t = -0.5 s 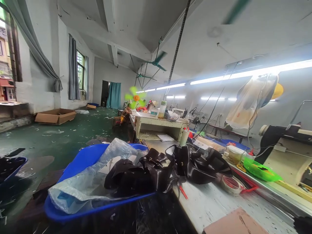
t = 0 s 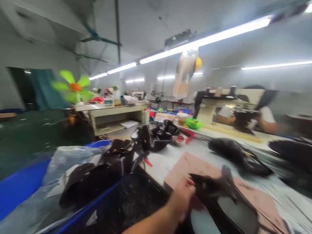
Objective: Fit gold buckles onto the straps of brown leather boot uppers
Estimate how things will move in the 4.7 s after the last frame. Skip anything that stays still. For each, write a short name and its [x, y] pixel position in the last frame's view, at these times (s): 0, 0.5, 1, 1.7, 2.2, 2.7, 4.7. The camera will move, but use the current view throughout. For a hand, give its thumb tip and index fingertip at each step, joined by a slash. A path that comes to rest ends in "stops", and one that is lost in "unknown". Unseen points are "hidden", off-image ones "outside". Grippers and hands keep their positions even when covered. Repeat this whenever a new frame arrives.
brown leather boot upper: [222, 198] [226, 197] [232, 216] [223, 218] [226, 216] [226, 214] [230, 205]
left hand: [197, 188]/[200, 189] [212, 203]/[207, 203] [181, 181]/[182, 179] [192, 184]/[192, 185] [198, 185]/[197, 187] [217, 210]/[212, 204] unknown

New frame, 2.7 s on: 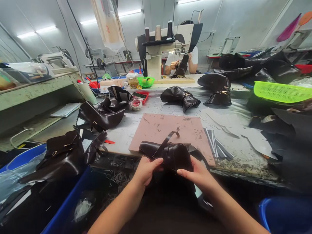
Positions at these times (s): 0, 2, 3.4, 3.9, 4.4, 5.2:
brown leather boot upper: [171, 157] [174, 146] [170, 144] [168, 142] [166, 146] [166, 148]
gold buckle: hidden hidden [166, 145] [176, 158] [177, 164] [178, 175]
right hand: [177, 170]/[175, 157] [203, 134]/[199, 132] [180, 149]/[177, 153] [182, 157]/[173, 151] [159, 206]/[162, 204] [195, 167]/[184, 164]

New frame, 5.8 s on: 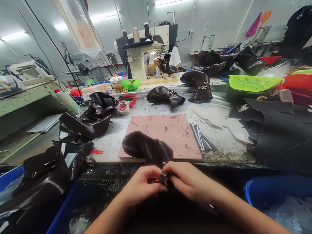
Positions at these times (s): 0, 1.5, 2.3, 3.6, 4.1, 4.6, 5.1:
gold buckle: [163, 180] [172, 186] [173, 187] [163, 185] [162, 186] [161, 189] [163, 180]
left hand: [168, 189]/[165, 183] [176, 182]/[171, 178] [175, 183]/[175, 183] [165, 181]/[163, 185] [162, 181]/[160, 185] [162, 176]/[160, 179] [164, 177]/[163, 183]
right hand: [173, 180]/[163, 180] [177, 182]/[181, 183] [179, 180]/[183, 182] [183, 183]/[183, 189] [174, 183]/[167, 186] [167, 180]/[171, 196] [167, 181]/[171, 196]

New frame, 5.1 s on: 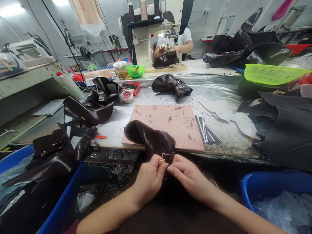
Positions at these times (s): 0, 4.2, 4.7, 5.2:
brown leather boot upper: [154, 140] [151, 126] stops
black fabric boot lining: hidden outside [240, 124] [229, 133]
right hand: [167, 166]/[170, 180] [284, 107]/[280, 108] [279, 178]/[231, 132] [263, 122]/[251, 102]

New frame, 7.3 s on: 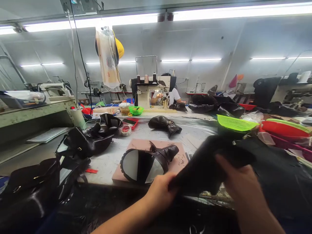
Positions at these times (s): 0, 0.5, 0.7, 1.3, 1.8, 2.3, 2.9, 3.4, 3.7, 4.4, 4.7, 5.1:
brown leather boot upper: [149, 164] [152, 164] [170, 172] [167, 169] [161, 161] [150, 169] [147, 144] [151, 164] [150, 164] [149, 163] [148, 167] [145, 166]
black fabric boot lining: [210, 168] [238, 182] [217, 183] [201, 188] hidden hidden hidden hidden hidden [165, 149] [160, 145] [155, 142]
left hand: [179, 188]/[183, 183] [149, 147]/[153, 147] [165, 156]/[168, 150] [167, 180]/[166, 183] unknown
right hand: [215, 154]/[213, 153] [236, 175]/[233, 173] [210, 169]/[208, 173] [187, 178]/[182, 176] [171, 166]/[170, 163] [163, 171]/[163, 167] [188, 174]/[183, 157] [171, 183]/[169, 188] [166, 184]/[168, 188] [167, 177]/[171, 188] [169, 166]/[175, 171] [167, 162]/[170, 164]

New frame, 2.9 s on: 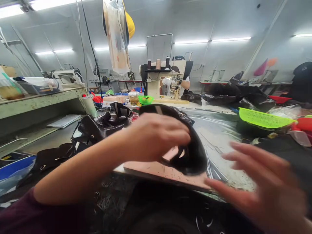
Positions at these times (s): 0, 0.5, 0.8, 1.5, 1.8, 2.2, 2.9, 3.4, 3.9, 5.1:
brown leather boot upper: [185, 143] [171, 162] [173, 162] [174, 163] [178, 172] [173, 169] [169, 174] [174, 178] [180, 187] [192, 225]
black fabric boot lining: hidden hidden hidden [182, 143] [178, 138] [171, 134] [171, 139] [174, 141] [177, 141] [179, 174]
left hand: [173, 142]/[181, 148] [171, 158]/[169, 158] [165, 158]/[164, 158] [167, 159]/[170, 156] [173, 162]/[177, 160] [167, 157]/[164, 151] [168, 160]/[161, 157] [164, 166]/[165, 163] [162, 166]/[171, 167] [157, 185]/[175, 180]
right hand: [211, 173]/[207, 155] [188, 179]/[185, 183] [184, 181]/[184, 184] [185, 174]/[189, 185] [187, 162]/[195, 168] [185, 158]/[189, 160] [184, 155]/[190, 164] [185, 156]/[190, 163] [184, 158]/[191, 167] [187, 174]/[197, 179]

